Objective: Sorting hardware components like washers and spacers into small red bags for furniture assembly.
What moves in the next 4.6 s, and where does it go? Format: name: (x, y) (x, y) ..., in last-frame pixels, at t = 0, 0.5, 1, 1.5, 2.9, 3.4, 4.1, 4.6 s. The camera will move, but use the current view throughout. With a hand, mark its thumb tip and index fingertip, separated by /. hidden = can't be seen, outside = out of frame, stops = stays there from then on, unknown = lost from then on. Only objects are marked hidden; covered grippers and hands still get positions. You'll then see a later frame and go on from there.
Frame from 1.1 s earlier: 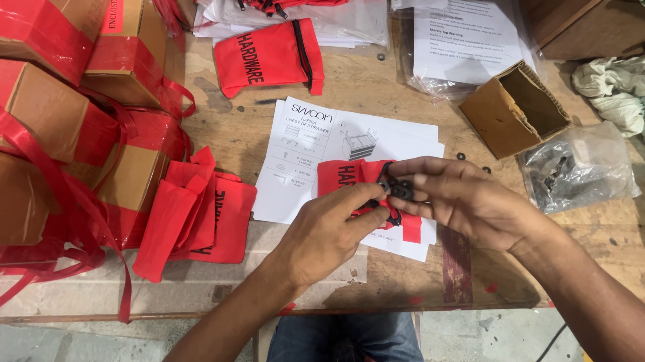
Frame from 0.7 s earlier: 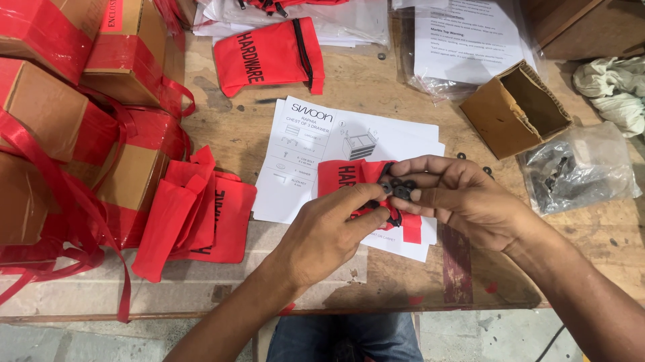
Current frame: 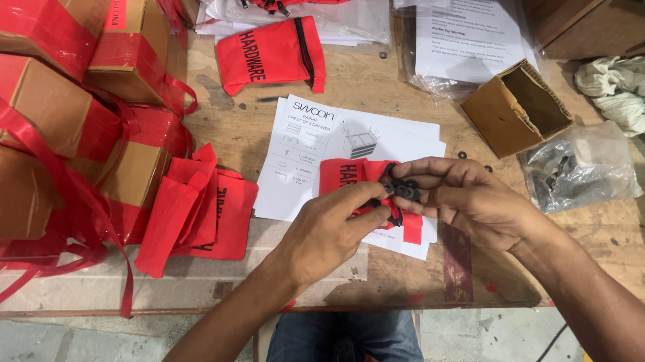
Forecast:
red zippered hardware pouch: (363, 186) (361, 187) (364, 186) (317, 164) (262, 64) stops
left hand: (376, 222)/(385, 211) (383, 223)/(385, 198) (366, 219)/(372, 202) (323, 207)/(321, 189) (463, 189)/(470, 176) (449, 154)/(469, 158) (420, 141)/(460, 152) (413, 141)/(456, 149)
right hand: (432, 200)/(403, 182) (421, 204)/(388, 178) (401, 202)/(365, 164) (340, 182)/(335, 163) (531, 204)/(525, 186) (515, 177)/(509, 172) (516, 173)/(514, 160) (503, 169)/(506, 160)

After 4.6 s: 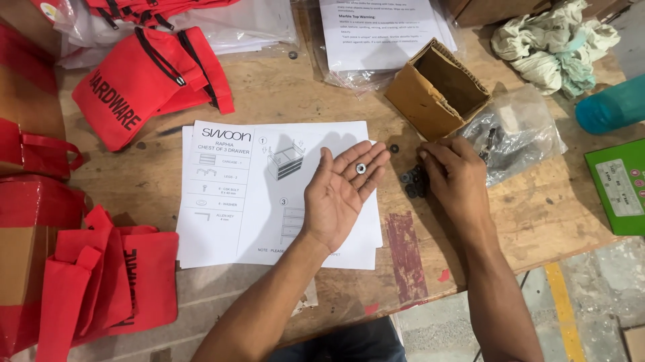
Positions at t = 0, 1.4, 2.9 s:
right hand: (425, 155)/(426, 145) (435, 165)/(427, 153) (420, 169)/(414, 159)

